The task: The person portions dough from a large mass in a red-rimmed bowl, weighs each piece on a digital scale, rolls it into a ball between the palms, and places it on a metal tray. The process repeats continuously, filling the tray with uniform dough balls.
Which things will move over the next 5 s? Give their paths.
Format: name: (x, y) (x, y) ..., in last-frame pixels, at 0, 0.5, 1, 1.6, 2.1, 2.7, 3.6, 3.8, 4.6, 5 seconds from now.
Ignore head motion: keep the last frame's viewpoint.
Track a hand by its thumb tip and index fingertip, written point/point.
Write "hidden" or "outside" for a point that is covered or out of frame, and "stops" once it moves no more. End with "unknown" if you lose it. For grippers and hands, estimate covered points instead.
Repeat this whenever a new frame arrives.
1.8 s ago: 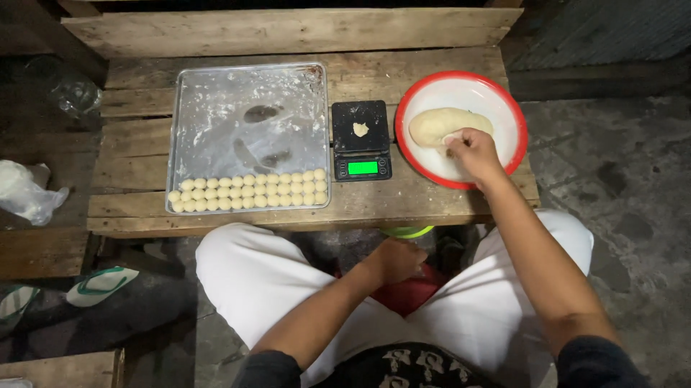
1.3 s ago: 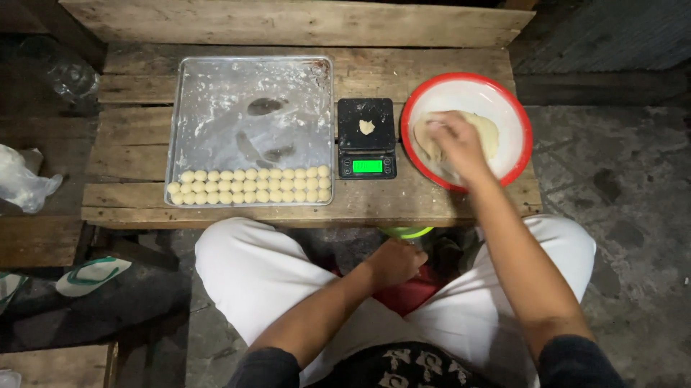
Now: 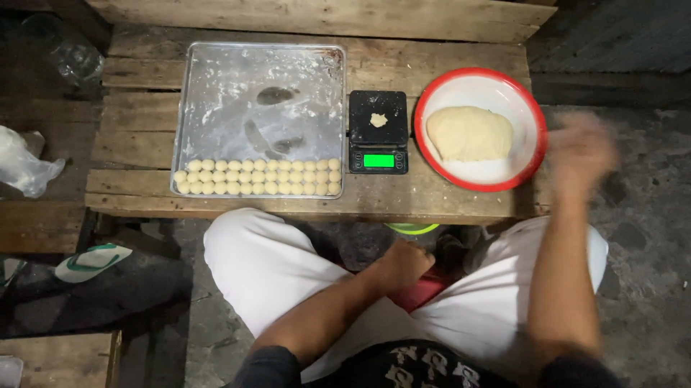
left hand: (419, 267)/(418, 267) (417, 267)/(414, 269) (425, 272)/(423, 265) (451, 228)/(463, 193) (445, 223)/(453, 205) (442, 213)/(445, 198) (444, 220)/(457, 204) (441, 231)/(459, 213) (445, 236)/(463, 213) (419, 160)/(420, 139)
right hand: (549, 149)/(565, 134) (367, 334)/(348, 318) (452, 162)/(455, 155) (459, 160)/(462, 158) (399, 119)/(397, 120) (378, 119)/(387, 114) (598, 185)/(619, 189) (614, 182)/(621, 187) (556, 114)/(514, 126) (603, 122)/(576, 100)

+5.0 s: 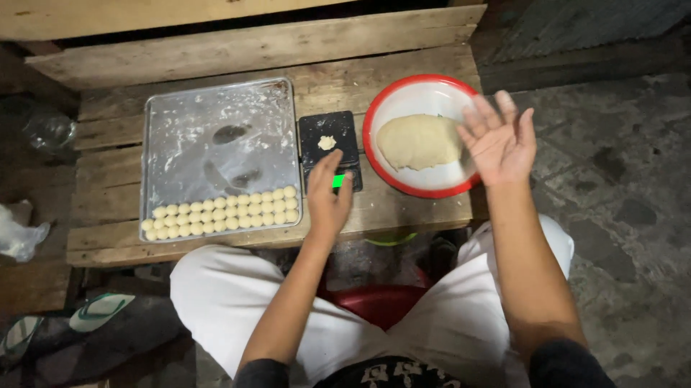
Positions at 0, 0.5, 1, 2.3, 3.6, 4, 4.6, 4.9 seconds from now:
left hand: (354, 176)/(349, 156) (421, 167)/(422, 153) (338, 148)/(326, 125) (366, 326)/(414, 281) (371, 317)/(396, 272) (372, 306)/(394, 262) (400, 296)/(412, 269) (385, 269)/(404, 253)
right hand: (531, 113)/(502, 94) (504, 131)/(462, 114) (373, 298)/(356, 286) (406, 351)/(472, 260) (381, 386)/(403, 305) (387, 353)/(416, 274) (396, 303)/(436, 266) (376, 328)/(410, 283)

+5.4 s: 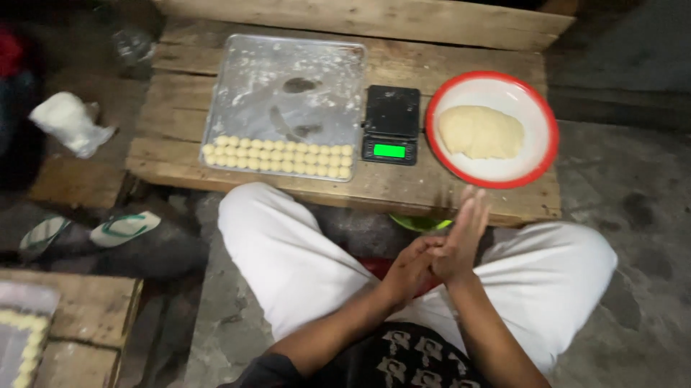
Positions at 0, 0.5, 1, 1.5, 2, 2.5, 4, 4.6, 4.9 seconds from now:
small dough portion: hidden hidden (182, 133) (194, 136) (204, 138) (215, 140) stops
left hand: (430, 243)/(440, 240) (246, 158)/(245, 149) (194, 125)/(195, 131) (203, 132)/(205, 137) (236, 147)/(217, 126) (311, 146)/(312, 150) (508, 150)/(522, 125) stops
right hand: (435, 260)/(473, 204) (571, 209)/(598, 189) (546, 195)/(566, 177) (525, 194)/(545, 173) (526, 194)/(546, 174) (510, 184)/(524, 164) (507, 155)/(519, 136) (510, 157)/(532, 131) (515, 162)/(515, 155)

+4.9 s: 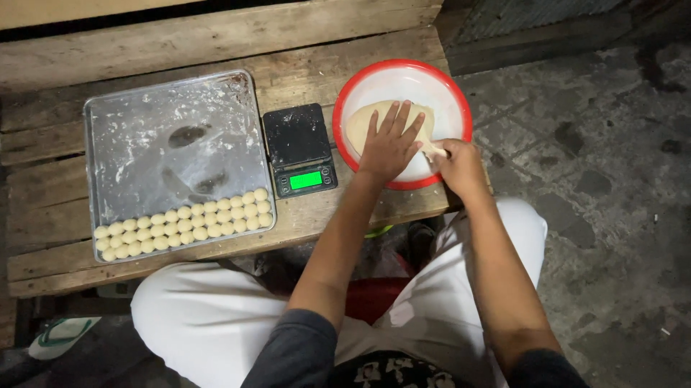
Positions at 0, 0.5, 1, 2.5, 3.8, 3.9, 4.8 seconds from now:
small dough portion: (436, 150) (457, 140) hidden (293, 143) (361, 190) (361, 193) (295, 136)
left hand: (422, 142)/(424, 114) (413, 137)/(413, 105) (380, 156)/(378, 154) (337, 220)/(336, 220) (366, 202)/(363, 182) (369, 208)/(358, 172) (293, 139)/(301, 139)
right hand: (433, 154)/(431, 147) (467, 149)/(473, 124) (410, 174)/(434, 129) (385, 191)/(384, 181) (362, 195)/(364, 181) (363, 196)/(366, 186) (413, 160)/(428, 130)

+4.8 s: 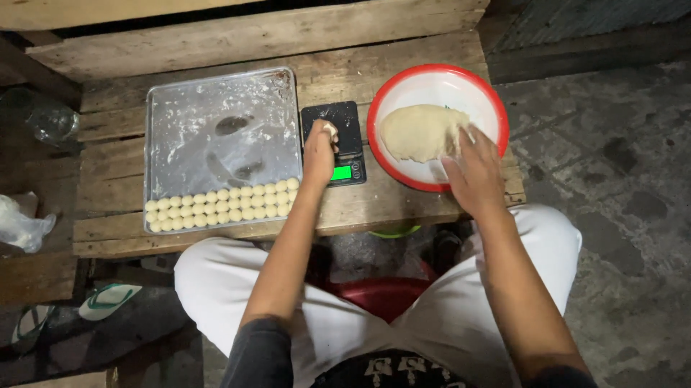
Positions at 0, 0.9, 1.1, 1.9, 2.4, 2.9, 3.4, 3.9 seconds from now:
left hand: (327, 132)/(334, 133) (337, 142)/(331, 132) (339, 153)/(337, 145) (340, 214)/(337, 214) (348, 220)/(347, 219) (341, 210)/(343, 207) (335, 138)/(324, 126) (402, 232)/(413, 217)
right hand: (441, 158)/(459, 129) (443, 125)/(450, 125) (447, 131)/(449, 131) (454, 138)/(455, 141) (454, 139)/(451, 138) (437, 144)/(442, 143) (434, 143)/(440, 143) (412, 228)/(411, 162)

